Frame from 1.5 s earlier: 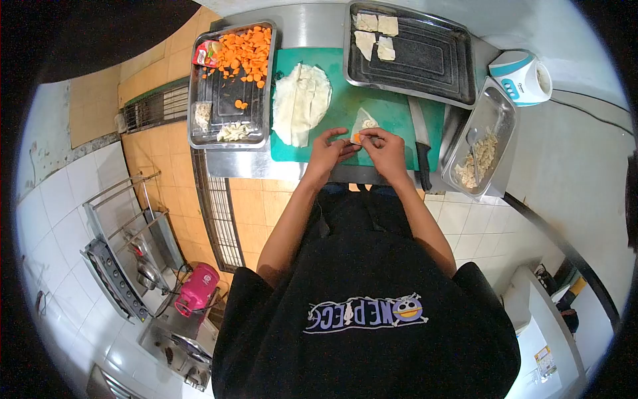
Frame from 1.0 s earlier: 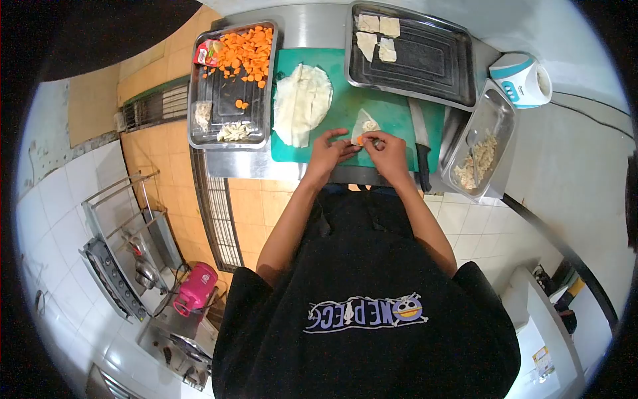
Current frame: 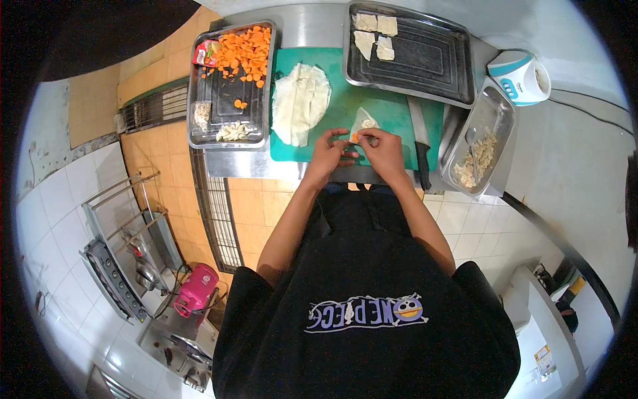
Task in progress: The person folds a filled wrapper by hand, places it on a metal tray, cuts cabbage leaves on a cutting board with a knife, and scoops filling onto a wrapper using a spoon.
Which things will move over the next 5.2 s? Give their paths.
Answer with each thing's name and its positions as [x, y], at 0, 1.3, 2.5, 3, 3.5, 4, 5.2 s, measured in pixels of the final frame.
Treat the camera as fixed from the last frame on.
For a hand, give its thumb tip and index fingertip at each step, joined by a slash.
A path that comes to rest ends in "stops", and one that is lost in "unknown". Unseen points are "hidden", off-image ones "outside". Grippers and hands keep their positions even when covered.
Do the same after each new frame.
filled pale wrapper: [364, 123] [364, 123] [375, 125] [375, 123] [375, 126] [373, 123] [377, 131]
left hand: [344, 140]/[346, 132] [350, 142]/[348, 135] [370, 142]/[372, 126] [373, 144]/[379, 126] [359, 145]/[363, 134] [359, 153]/[375, 137] [366, 157]/[378, 135]
right hand: [360, 137]/[361, 134] [265, 99]/[264, 94] [371, 150]/[375, 139] [374, 147]/[378, 139] [381, 139]/[383, 138] [382, 139]/[385, 138] [449, 117]/[450, 112]

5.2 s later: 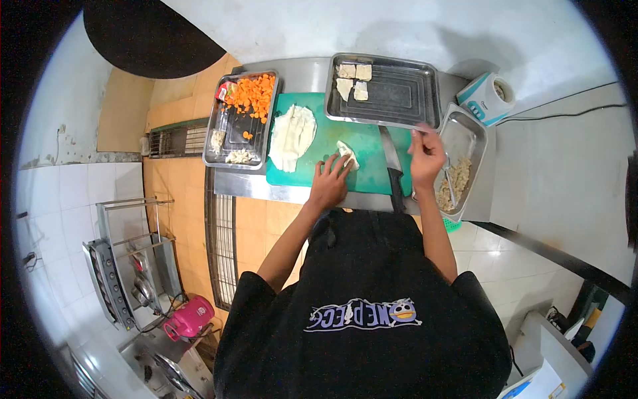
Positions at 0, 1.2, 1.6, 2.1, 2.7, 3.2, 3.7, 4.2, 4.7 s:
left hand: [342, 182]/[351, 161] [352, 187]/[355, 165] [330, 154]/[336, 138] [339, 147]/[345, 144] [338, 140]/[341, 134] [338, 145]/[340, 140] [340, 142]/[339, 140] [332, 154]/[328, 154] [343, 158]/[334, 152]
right hand: [402, 133]/[405, 130] [362, 168]/[358, 155] [355, 176]/[352, 156] [348, 176]/[352, 152] [347, 178]/[347, 153] [348, 178]/[347, 154] [346, 178]/[343, 157] [345, 169]/[341, 147] [352, 162]/[351, 137]

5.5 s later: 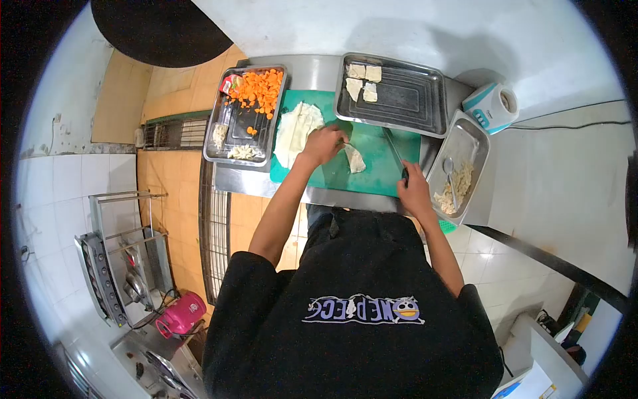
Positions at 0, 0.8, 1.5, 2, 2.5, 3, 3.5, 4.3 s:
black-handled kitchen knife: [401, 165] [388, 144] [387, 145] [387, 145] [387, 145] [388, 145] [393, 145] [400, 164]
left hand: [341, 145]/[344, 141] [341, 144]/[343, 142] [342, 143]/[342, 142] [347, 141]/[345, 141] [345, 145]/[343, 142] [345, 145]/[342, 143] [346, 143]/[343, 142] [352, 158]/[353, 153]
right hand: [402, 179]/[404, 162] [402, 149]/[393, 143] [401, 147]/[390, 141] [401, 148]/[390, 141] [401, 148]/[390, 141] [401, 149]/[389, 142] [405, 152]/[394, 145] [404, 172]/[406, 162]

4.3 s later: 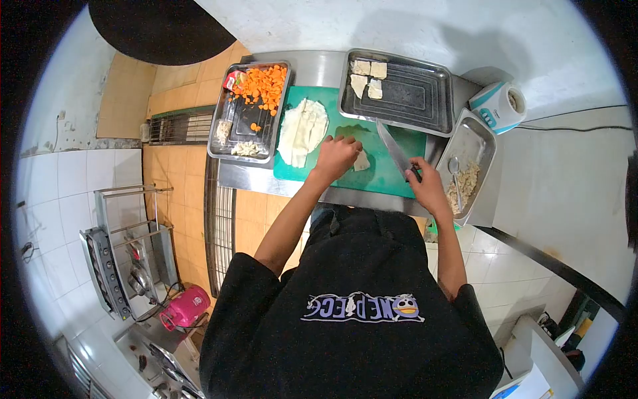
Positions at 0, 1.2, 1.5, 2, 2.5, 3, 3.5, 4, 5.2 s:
filled pale wrapper: [362, 161] [360, 158] [360, 158] [359, 157] [359, 157] [357, 157] [358, 147] hidden [359, 158]
left hand: [356, 156]/[357, 151] [359, 190]/[364, 172] [357, 193]/[364, 173] [347, 167]/[348, 155] [353, 141]/[345, 136] [352, 140]/[344, 134] [354, 146]/[346, 131] [347, 144]/[342, 131] [345, 146]/[344, 133]
right hand: [408, 171]/[411, 161] [398, 184]/[399, 163] [401, 184]/[401, 161] [393, 183]/[396, 162] [366, 168]/[363, 155] [366, 162]/[363, 150] [278, 124]/[274, 123] [270, 107]/[271, 108] [350, 139]/[350, 135]

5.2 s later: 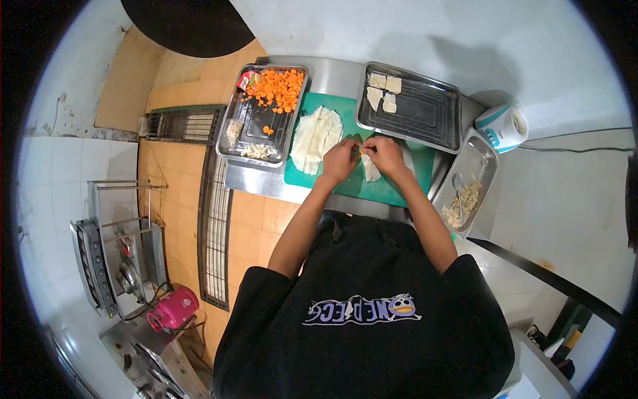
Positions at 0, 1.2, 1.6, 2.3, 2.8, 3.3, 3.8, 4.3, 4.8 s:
orange carrot slice: hidden [366, 153] [326, 145] [249, 134] stops
right hand: [364, 150]/[364, 146] [368, 152]/[368, 149] [330, 137]/[333, 133] [372, 148]/[370, 145] [374, 154]/[373, 153] [375, 156]/[374, 153] stops

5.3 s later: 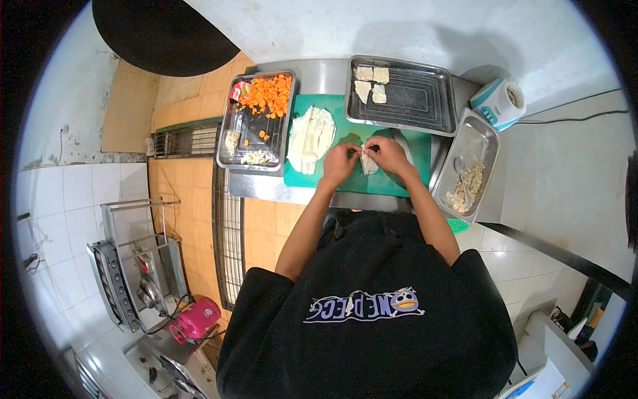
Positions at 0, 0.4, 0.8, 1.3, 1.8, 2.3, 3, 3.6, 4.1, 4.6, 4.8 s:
left hand: [361, 153]/[358, 150] [362, 154]/[359, 148] [362, 158]/[360, 153] [363, 160]/[362, 158] [364, 165]/[364, 159] [366, 166]/[365, 159] [360, 179]/[360, 169] [338, 177]/[338, 176] [338, 167]/[339, 167] [356, 159]/[354, 151] [363, 158]/[359, 148]
right hand: [366, 152]/[367, 148] [366, 152]/[366, 149] [368, 157]/[368, 154] [370, 160]/[370, 156] [374, 171]/[370, 160] [377, 174]/[373, 163] [349, 164]/[345, 138] [342, 166]/[343, 141] [351, 168]/[352, 140] [396, 160]/[392, 147] [399, 163]/[393, 156]

